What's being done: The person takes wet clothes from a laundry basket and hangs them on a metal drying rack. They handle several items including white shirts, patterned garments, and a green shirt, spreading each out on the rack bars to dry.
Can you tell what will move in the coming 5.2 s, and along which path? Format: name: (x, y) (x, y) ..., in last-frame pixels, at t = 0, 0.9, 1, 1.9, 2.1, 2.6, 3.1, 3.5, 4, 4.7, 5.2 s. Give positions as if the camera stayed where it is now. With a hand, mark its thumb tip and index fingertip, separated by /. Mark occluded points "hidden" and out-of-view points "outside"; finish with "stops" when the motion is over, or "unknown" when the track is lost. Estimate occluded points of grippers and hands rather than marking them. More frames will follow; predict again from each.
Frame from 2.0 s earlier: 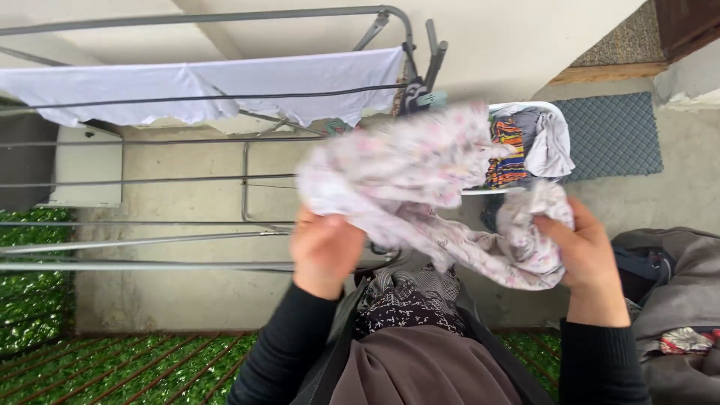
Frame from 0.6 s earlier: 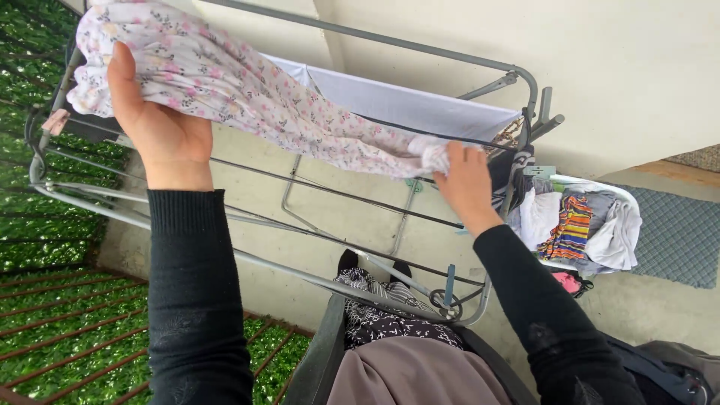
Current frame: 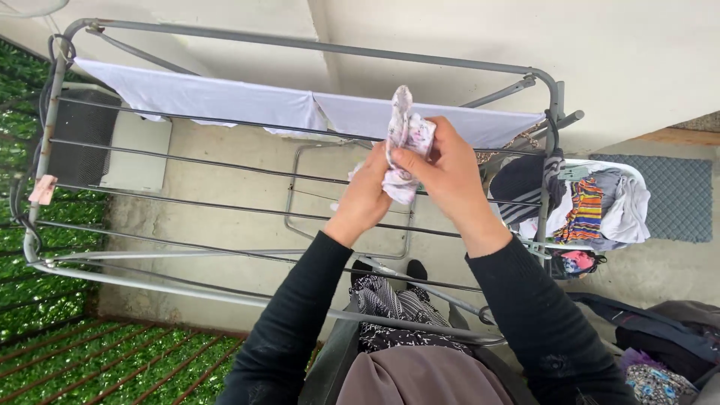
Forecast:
pink floral pants: (403, 152) (350, 173) (364, 177) (384, 163) (399, 159) (402, 173) (403, 159) (390, 148) (382, 156) (416, 154) (396, 146)
left hand: (402, 178)/(401, 129) (212, 104)/(232, 108) (260, 108)/(240, 125) (117, 16)/outside (310, 88)/(311, 93) (361, 118)/(352, 125) (400, 121)/(390, 127) (429, 158)/(415, 153) (426, 148)/(422, 152) (410, 128)/(406, 140) (288, 137)/(287, 138)
right hand: (405, 147)/(411, 131) (490, 196)/(512, 142) (577, 192)/(571, 189) outside (539, 102)/(541, 90) (468, 124)/(490, 135) (532, 150)/(530, 155) (505, 164)/(514, 165) (503, 160)/(506, 162) (545, 144)/(548, 143) (460, 135)/(454, 130)

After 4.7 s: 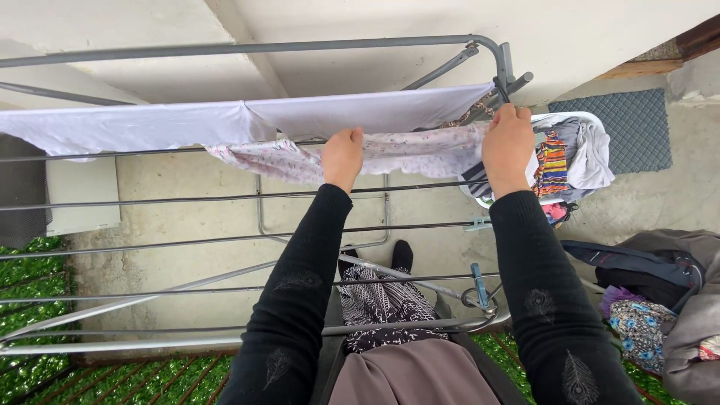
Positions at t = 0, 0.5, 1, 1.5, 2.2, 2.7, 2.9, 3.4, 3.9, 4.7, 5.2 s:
pink floral pants: (371, 154) (351, 150) (370, 157) (375, 148) stops
multicolored striped garment: (551, 165) (551, 165) (551, 165) (551, 165) (551, 165) (551, 165) (551, 165) (551, 165) (551, 165) (624, 132) (631, 112)
left hand: (358, 131)/(358, 143) (231, 164)/(231, 165) (234, 158)/(232, 160) (273, 140)/(264, 150) (313, 208)/(317, 199) (439, 230)/(444, 227) (540, 247)/(544, 244) (585, 218)/(572, 222) (514, 201)/(507, 203) (524, 197)/(517, 199) (506, 199)/(501, 202)
right hand: (497, 125)/(500, 125) (409, 132)/(403, 128) (306, 145)/(307, 148) (397, 140)/(400, 144) (411, 274)/(406, 269) (546, 258)/(541, 254) (590, 245)/(584, 243) (599, 212)/(594, 211) (531, 188)/(528, 187) (635, 131)/(634, 130) (513, 180)/(518, 163)

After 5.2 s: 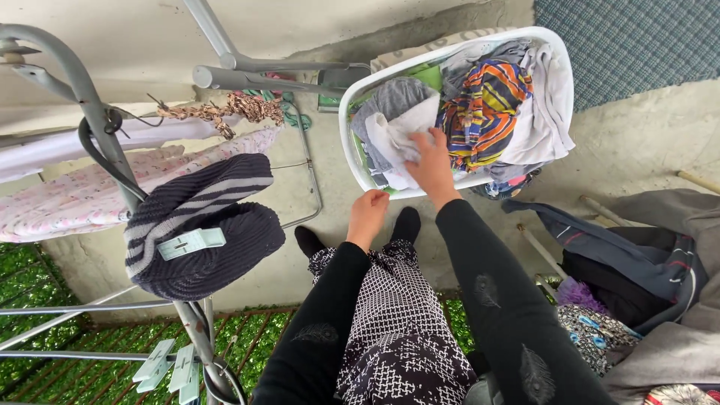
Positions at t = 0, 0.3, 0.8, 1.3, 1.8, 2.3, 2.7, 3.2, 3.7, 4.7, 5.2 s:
bunch of white and grey clothes: (399, 124) (461, 139) (481, 96) (490, 92) (490, 92) (490, 92) (490, 92) (490, 92) (490, 92) hidden hidden
white garment with pink print: hidden (397, 133) (397, 133) (448, 125) (436, 139) (433, 147) (433, 147) (433, 147) (433, 147) hidden hidden
white T-shirt with grey and orange graphic: hidden hidden (360, 132) (417, 137) (374, 176) (406, 274) outside outside outside outside outside
left hand: (388, 198)/(389, 197) (382, 168)/(383, 167) (377, 156)/(362, 151) (433, 159)/(423, 155) (363, 185)/(357, 167) (355, 282)/(345, 258) (319, 379)/(341, 374) outside outside outside outside
right hand: (407, 164)/(412, 138) (479, 164)/(493, 136) (495, 142)/(515, 101) (432, 159)/(477, 105) (451, 151)/(466, 135) (457, 278)/(470, 262) outside outside outside unknown

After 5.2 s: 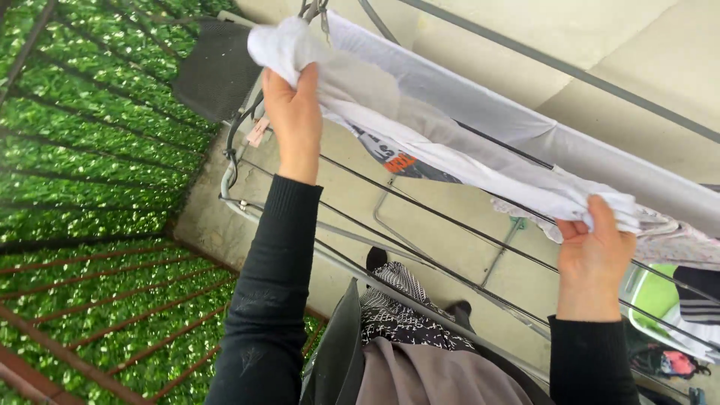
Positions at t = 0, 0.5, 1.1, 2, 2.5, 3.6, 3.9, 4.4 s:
white T-shirt with grey and orange graphic: (433, 146) (443, 129) (417, 113) (554, 137) (506, 178) (462, 98) (439, 103) (425, 132)
left hand: (313, 69)/(308, 60) (361, 55)/(345, 29) (413, 107)/(401, 96) (428, 123)/(424, 106) (407, 160)/(410, 151) (313, 15)/(329, 4) (352, 45)/(349, 49) (337, 58)/(333, 57)
right hand: (590, 197)/(607, 195) (578, 199)/(567, 217) (466, 177)/(495, 144) (644, 165)/(676, 142) (589, 189)/(600, 180) (645, 138)/(660, 125) (550, 134)/(548, 134) (548, 160)/(553, 161)

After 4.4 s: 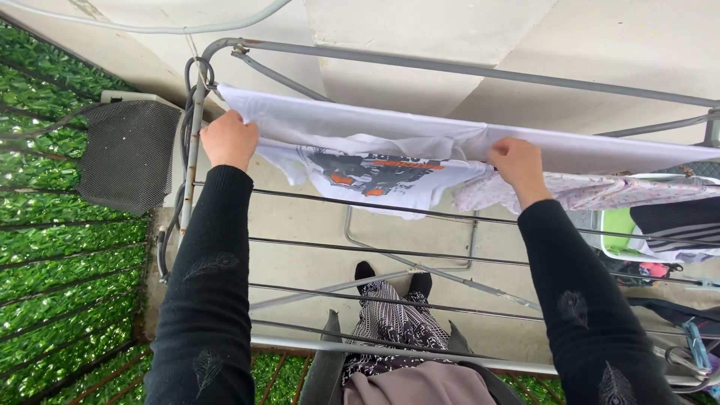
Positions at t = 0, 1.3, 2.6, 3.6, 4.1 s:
white T-shirt with grey and orange graphic: (366, 169) (363, 169) (343, 163) (334, 164) (334, 164)
left hand: (248, 125)/(243, 124) (200, 129)/(203, 130) (241, 169)/(238, 160) (358, 268)/(364, 259) (469, 312)/(471, 308)
right hand: (489, 156)/(493, 154) (501, 163)/(509, 162) (497, 171)/(496, 166) (498, 287)/(495, 282) (543, 312)/(537, 310)

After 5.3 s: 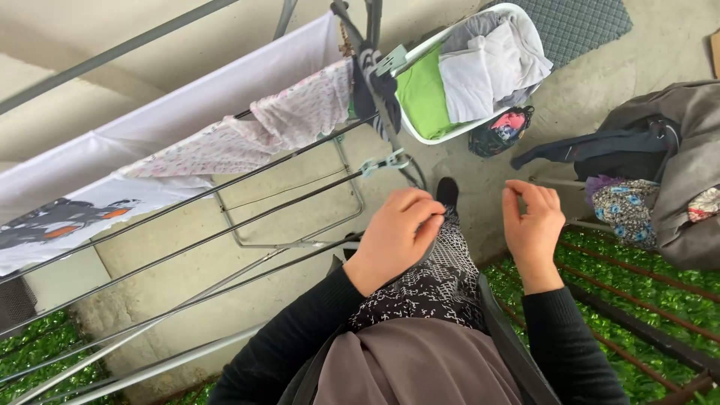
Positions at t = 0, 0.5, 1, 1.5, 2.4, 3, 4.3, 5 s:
green shirt: (423, 99) (423, 99) (423, 99) (436, 72) (493, 59) (513, 83) (171, 277) (110, 278)
left hand: (440, 216)/(442, 212) (509, 87)/(503, 92) (420, 124)/(410, 129) (456, 106)/(441, 106) (532, 56)/(526, 63) (491, 86)/(454, 89) outside outside
right hand: (510, 190)/(508, 185) (518, 93)/(516, 84) (494, 95)/(493, 88) (482, 82)/(491, 46) (512, 76)/(501, 80) (564, 84)/(562, 42) (293, 177)/(283, 169) (257, 142)/(252, 139)

